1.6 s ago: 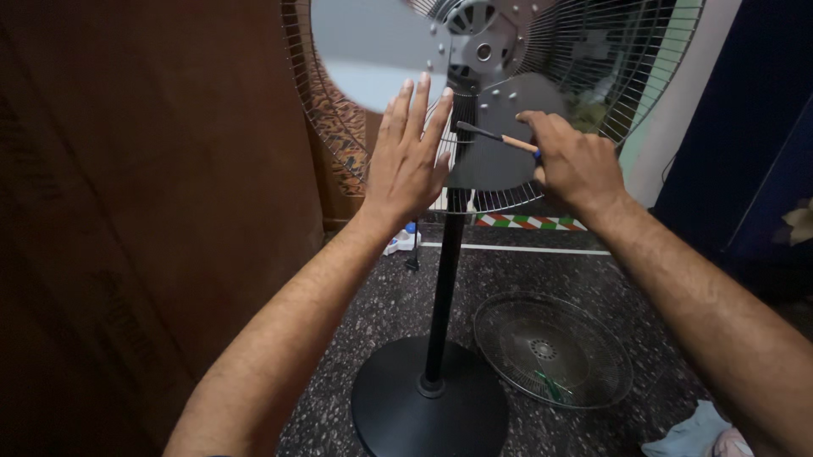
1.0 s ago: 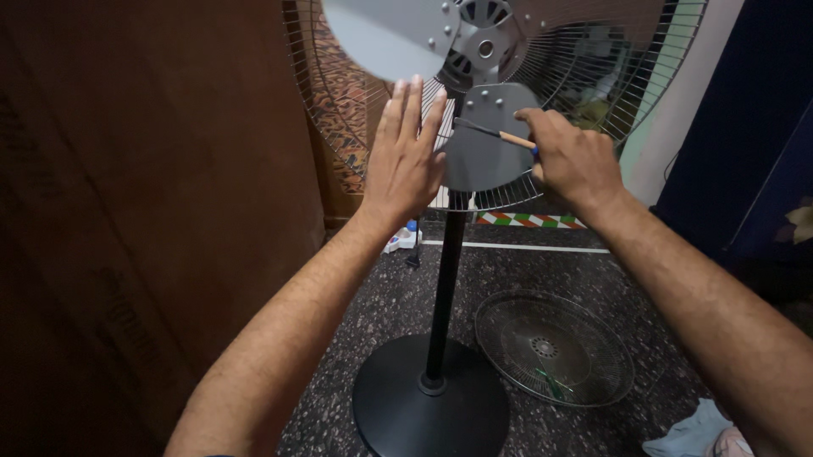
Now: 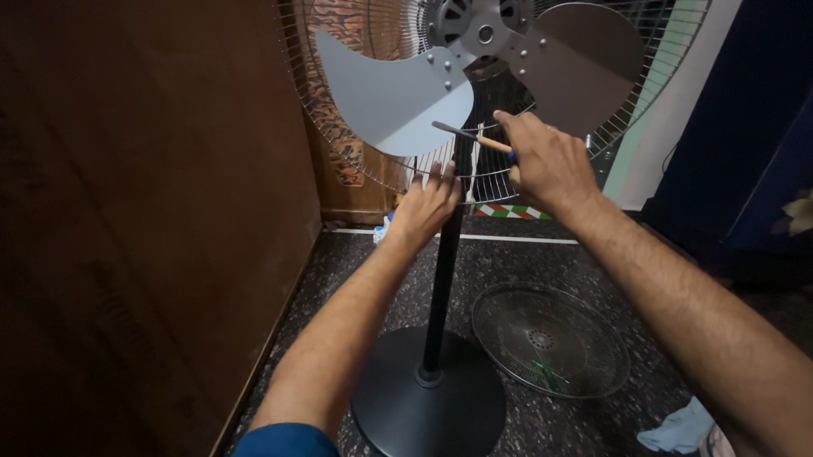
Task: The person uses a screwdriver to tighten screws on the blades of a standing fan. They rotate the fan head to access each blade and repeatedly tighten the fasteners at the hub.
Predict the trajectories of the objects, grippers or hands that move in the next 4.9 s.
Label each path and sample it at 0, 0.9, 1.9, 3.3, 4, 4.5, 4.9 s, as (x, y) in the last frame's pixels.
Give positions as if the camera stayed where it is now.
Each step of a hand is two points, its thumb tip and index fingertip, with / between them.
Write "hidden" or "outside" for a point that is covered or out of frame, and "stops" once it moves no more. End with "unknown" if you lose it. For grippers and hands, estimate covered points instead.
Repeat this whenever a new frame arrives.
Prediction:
blue-handled screwdriver: (484, 141) (487, 202) (487, 200) (566, 72) (529, 107) (528, 109) (518, 108)
grey three-blade fan rotor: (485, 33) (485, 33) (485, 33) (486, 12) stops
left hand: (442, 202)/(456, 174) (441, 200)/(460, 177) (431, 189)/(457, 175) (387, 86)/(411, 47) (442, 130)/(434, 66) (403, 121)/(422, 64) (453, 174)/(443, 106)
right hand: (525, 158)/(502, 113) (506, 214)/(495, 191) (501, 208)/(513, 204) (585, 103)/(589, 30) (537, 124)/(528, 102) (521, 122)/(530, 107) (511, 123)/(522, 110)

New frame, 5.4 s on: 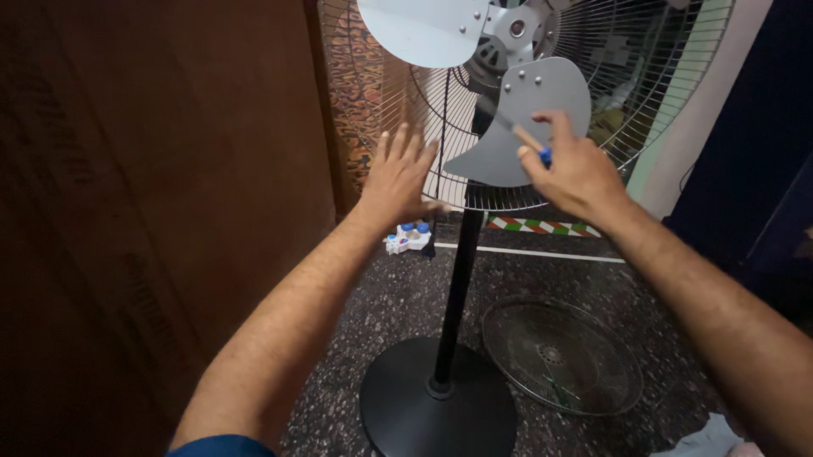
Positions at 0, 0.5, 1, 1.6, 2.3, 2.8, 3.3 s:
blue-handled screwdriver: (520, 131) (514, 122) (534, 136) (539, 143) (547, 152) (550, 121) (542, 89)
grey three-blade fan rotor: (517, 29) (517, 29) (517, 29) (517, 29) (523, 22) (528, 21) (537, 23)
left hand: (442, 203)/(434, 135) (422, 178)/(444, 136) (437, 196)/(467, 146) (473, 188)/(453, 167) (500, 98)/(489, 34) (488, 100)/(501, 1) (490, 114)/(512, 7)
right hand: (525, 154)/(539, 123) (542, 177)/(519, 121) (547, 158)/(548, 138) (585, 354)/(586, 330) (546, 181)/(554, 148) (573, 153)/(562, 123) (557, 108)/(566, 94)

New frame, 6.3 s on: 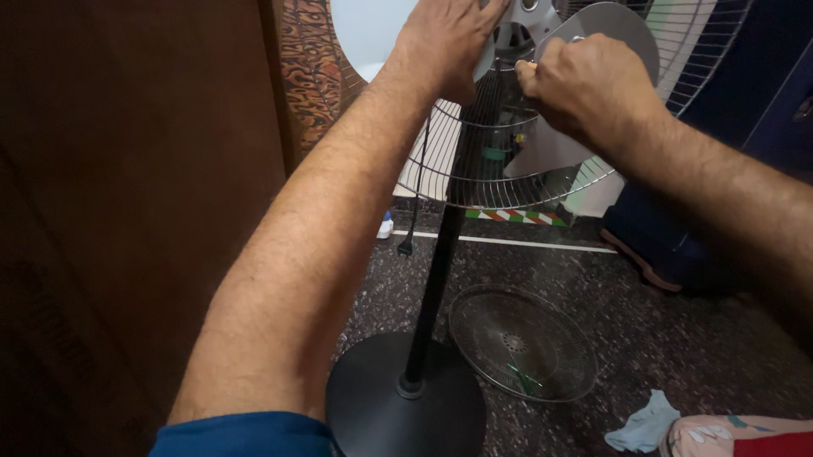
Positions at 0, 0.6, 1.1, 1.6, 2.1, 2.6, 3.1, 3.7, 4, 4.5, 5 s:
blue-handled screwdriver: (522, 66) (526, 66) (525, 66) (551, 88) (580, 67) (624, 23) (608, 42) (595, 32) (588, 34) (586, 26) (577, 18)
grey three-blade fan rotor: (528, 6) (525, 2) outside (511, 2) outside (501, 4) (512, 7) stops
right hand: (543, 84)/(535, 60) (550, 82)/(527, 54) (553, 83)/(530, 68) (574, 126)/(555, 92) (600, 114)/(593, 71) (641, 77)/(639, 37) (620, 78)/(619, 49) (604, 71)/(606, 33) (601, 62)/(598, 39) (621, 45)/(593, 23) (609, 38)/(584, 18)

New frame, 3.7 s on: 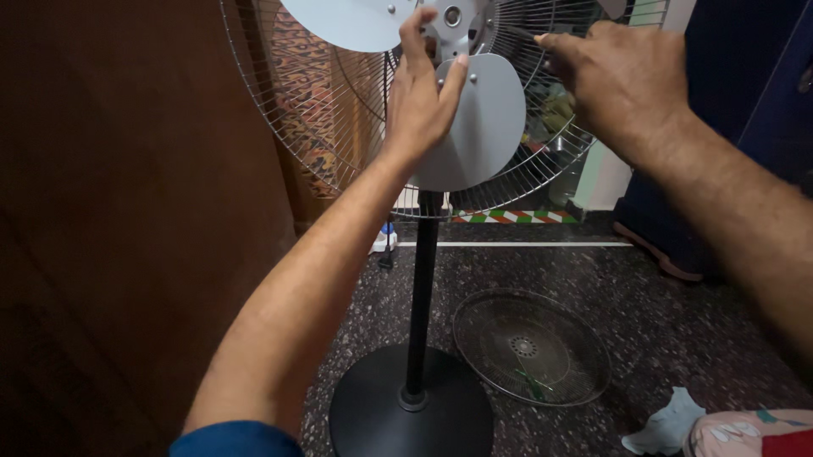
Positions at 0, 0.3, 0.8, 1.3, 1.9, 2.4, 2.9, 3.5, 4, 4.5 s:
blue-handled screwdriver: (537, 38) (531, 41) (531, 32) (518, 26) (514, 22) (517, 21) (518, 18) (516, 23) stops
left hand: (462, 59)/(425, 10) (481, 33)/outside (482, 38)/(459, 3) (482, 36)/(458, 3) (478, 35)/outside (485, 40)/outside (482, 40)/outside (483, 44)/outside (482, 46)/outside (480, 44)/outside
right hand: (552, 75)/(549, 37) (548, 66)/(543, 44) (567, 47)/(537, 28) (551, 42)/(526, 25) (547, 40)/(523, 22) (553, 28)/(531, 17) (557, 32)/(535, 17) (550, 37)/(528, 18) (544, 39)/(526, 20) (543, 25)/(520, 19)

